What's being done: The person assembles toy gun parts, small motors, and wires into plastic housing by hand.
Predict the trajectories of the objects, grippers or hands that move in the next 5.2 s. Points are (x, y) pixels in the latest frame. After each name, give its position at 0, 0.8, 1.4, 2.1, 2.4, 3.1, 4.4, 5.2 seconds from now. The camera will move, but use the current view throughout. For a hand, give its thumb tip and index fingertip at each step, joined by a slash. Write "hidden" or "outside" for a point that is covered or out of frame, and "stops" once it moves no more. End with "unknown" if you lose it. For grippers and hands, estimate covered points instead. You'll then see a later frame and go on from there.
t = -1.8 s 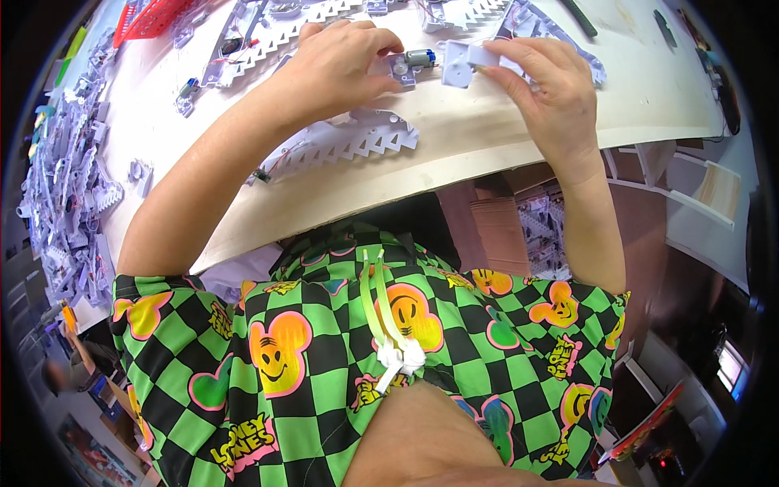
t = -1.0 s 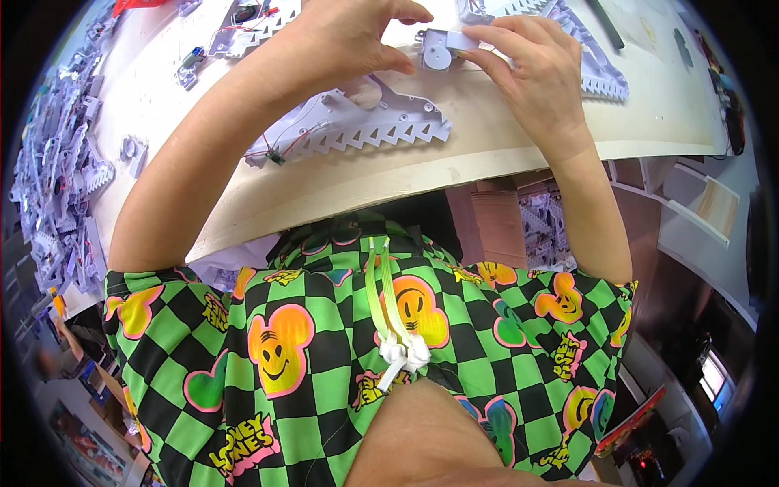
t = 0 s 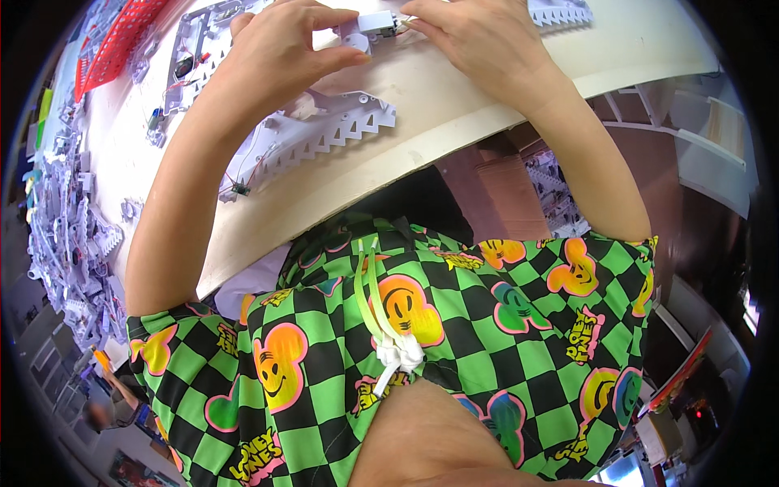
small grey plastic gearbox cover: (368, 28) (366, 26) (367, 27) (366, 27) (365, 24) (387, 19) outside hidden
grey gearbox base with small motor: (377, 34) (374, 35) (374, 34) (373, 35) (373, 34) (398, 33) outside hidden
left hand: (354, 56)/(345, 20) (371, 54)/(359, 21) (358, 54)/(349, 39) (362, 53)/(350, 30) (363, 60)/(353, 26) (379, 62)/(384, 6) outside (83, 158)/(81, 147)
right hand: (426, 21)/(425, 16) (412, 27)/(413, 27) (412, 21)/(411, 22) (400, 23)/(401, 23) (414, 34)/(399, 21) (420, 52)/(409, 12) (564, 3)/outside (587, 16)/(593, 2)

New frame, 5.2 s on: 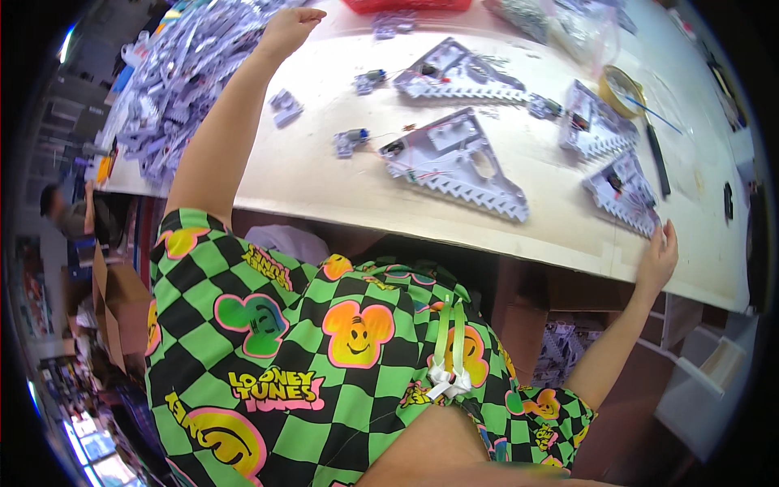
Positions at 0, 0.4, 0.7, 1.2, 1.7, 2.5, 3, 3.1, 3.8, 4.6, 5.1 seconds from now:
small grey plastic gearbox cover: (282, 101) (301, 108) (301, 103) (399, 48) (536, 89) (543, 80) (579, 79) (578, 80) (569, 91) (543, 110) (543, 111)
grey serrated toy gun housing with wires: (453, 75) (453, 75) (453, 75) (453, 75) (453, 75) (453, 75) (453, 75) (453, 75) (453, 75) (438, 56) (439, 55)
left hand: (317, 20)/(320, 12) (298, 96)/(296, 84) (304, 97)/(308, 85) (387, 26)/(406, 21) (516, 54)/(530, 49) (538, 66)/(548, 74) (540, 111)/(550, 89) (541, 114)/(546, 98) (510, 73)/(516, 60) (512, 107)/(525, 85) (519, 122)/(535, 94)
right hand: (659, 228)/(668, 221) (667, 243)/(675, 238) (663, 242)/(668, 238) (667, 217)/(673, 211) (565, 85)/(536, 93) (565, 93)/(565, 73) (580, 76)/(584, 70) (567, 75)/(570, 73) (582, 102)/(592, 94) (557, 115)/(562, 107) (556, 115)/(560, 108)

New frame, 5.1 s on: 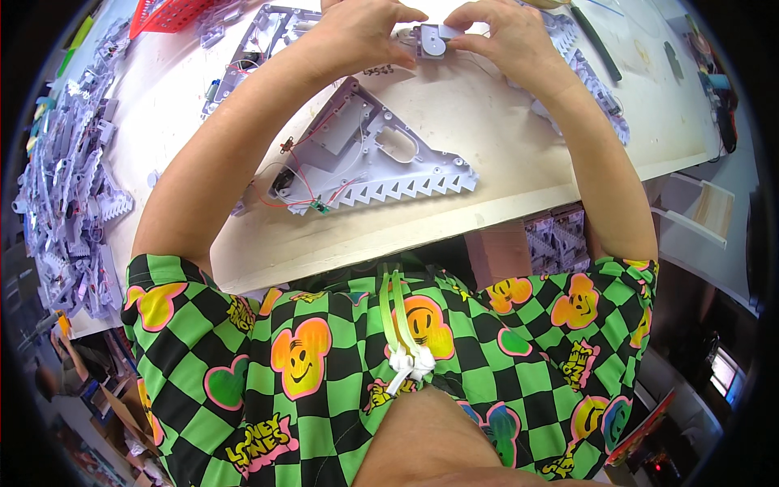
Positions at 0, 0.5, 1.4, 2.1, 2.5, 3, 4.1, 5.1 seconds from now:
small grey plastic gearbox cover: (435, 40) (448, 13) (435, 43) (436, 40) (432, 34) (438, 34) (465, 66) (474, 78)
grey gearbox base with small motor: (424, 45) (429, 47) (429, 47) (443, 45) (440, 39) (445, 40) (474, 71) (484, 84)
left hand: (410, 67)/(417, 23) (396, 51)/(400, 29) (406, 30)/(410, 16) (440, 57)/(429, 30) (440, 54)/(417, 26) (436, 42)/(423, 35) (467, 75)/(454, 71) (485, 88)/(463, 77)
right hand: (454, 41)/(455, 30) (466, 20)/(471, 7) (455, 43)/(453, 26) (467, 39)/(465, 26) (474, 37)/(478, 24) (477, 50)/(484, 48) (508, 71)/(507, 68) (506, 90)/(513, 83)

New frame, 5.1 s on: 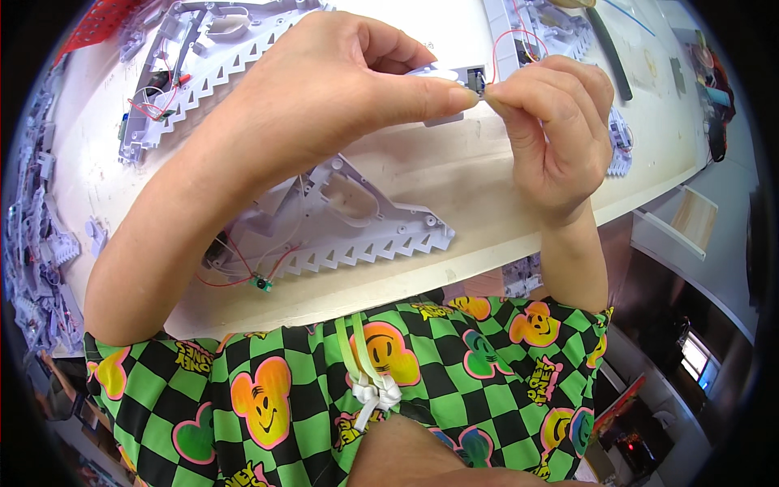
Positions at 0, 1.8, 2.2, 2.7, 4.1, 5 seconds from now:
small grey plastic gearbox cover: (443, 80) (443, 73) (444, 44) (462, 58) (466, 4) hidden
grey gearbox base with small motor: (458, 90) (461, 56) (457, 64) (474, 90) (480, 31) hidden
left hand: (460, 99)/(427, 76) (442, 68)/(447, 40) (412, 18)/(422, 26) (430, 103)/(440, 31) (454, 41)/outside (518, 8)/outside
right hand: (485, 95)/(496, 88) (470, 104)/(467, 58) (455, 87)/(463, 33) (463, 133)/(484, 61) (576, 90)/(600, 28) (610, 50)/(613, 34)

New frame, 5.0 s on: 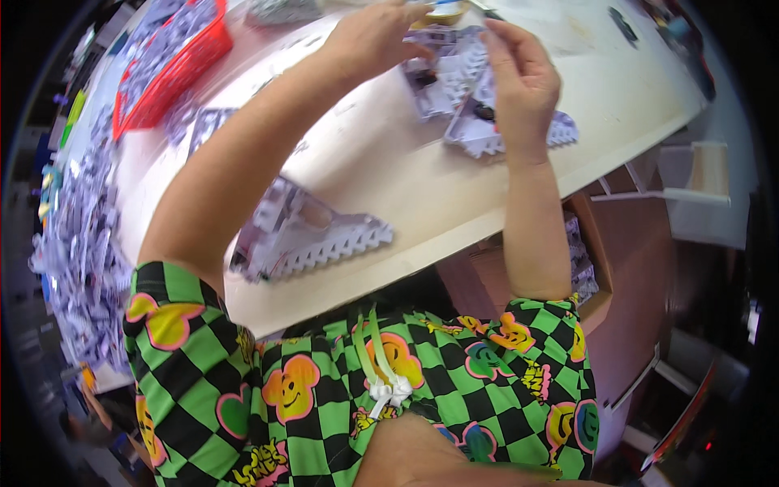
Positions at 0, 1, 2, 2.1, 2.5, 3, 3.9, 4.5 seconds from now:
small grey plastic gearbox cover: hidden (121, 322) (171, 354) (172, 354) (163, 344) (159, 331) stops
left hand: (420, 48)/(425, 12) (127, 325)/(115, 311) (158, 362)/(159, 344) (160, 358)/(160, 341) (157, 354)/(161, 340) (168, 343)/(158, 323) stops
right hand: (490, 41)/(488, 26) (149, 331)/(136, 330) (173, 371)/(160, 363) (174, 372)/(160, 365) (170, 359)/(157, 347) (170, 335)/(158, 327) stops

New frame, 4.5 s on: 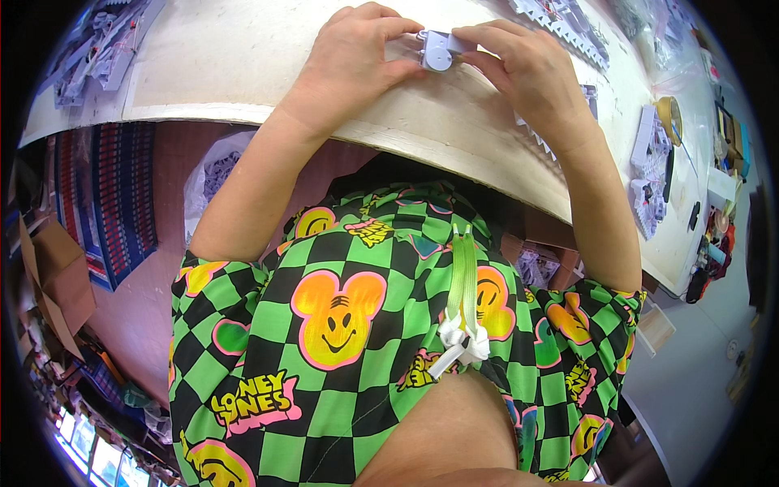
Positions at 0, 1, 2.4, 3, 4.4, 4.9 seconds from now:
small grey plastic gearbox cover: (443, 49) (472, 40) (478, 34) (563, 69) (588, 80) (618, 52)
grey gearbox base with small motor: (428, 47) (494, 50) (500, 44) (599, 68) (620, 105) (645, 81)
left hand: (418, 62)/(415, 32) (465, 63)/(464, 28) (467, 58)/(463, 22) (558, 69)/(557, 38) (575, 100)/(595, 68) (601, 65)/(622, 31)
right hand: (466, 56)/(459, 35) (514, 64)/(514, 61) (521, 64)/(512, 48) (583, 85)/(578, 58) (594, 111)/(606, 80) (654, 101)/(659, 76)

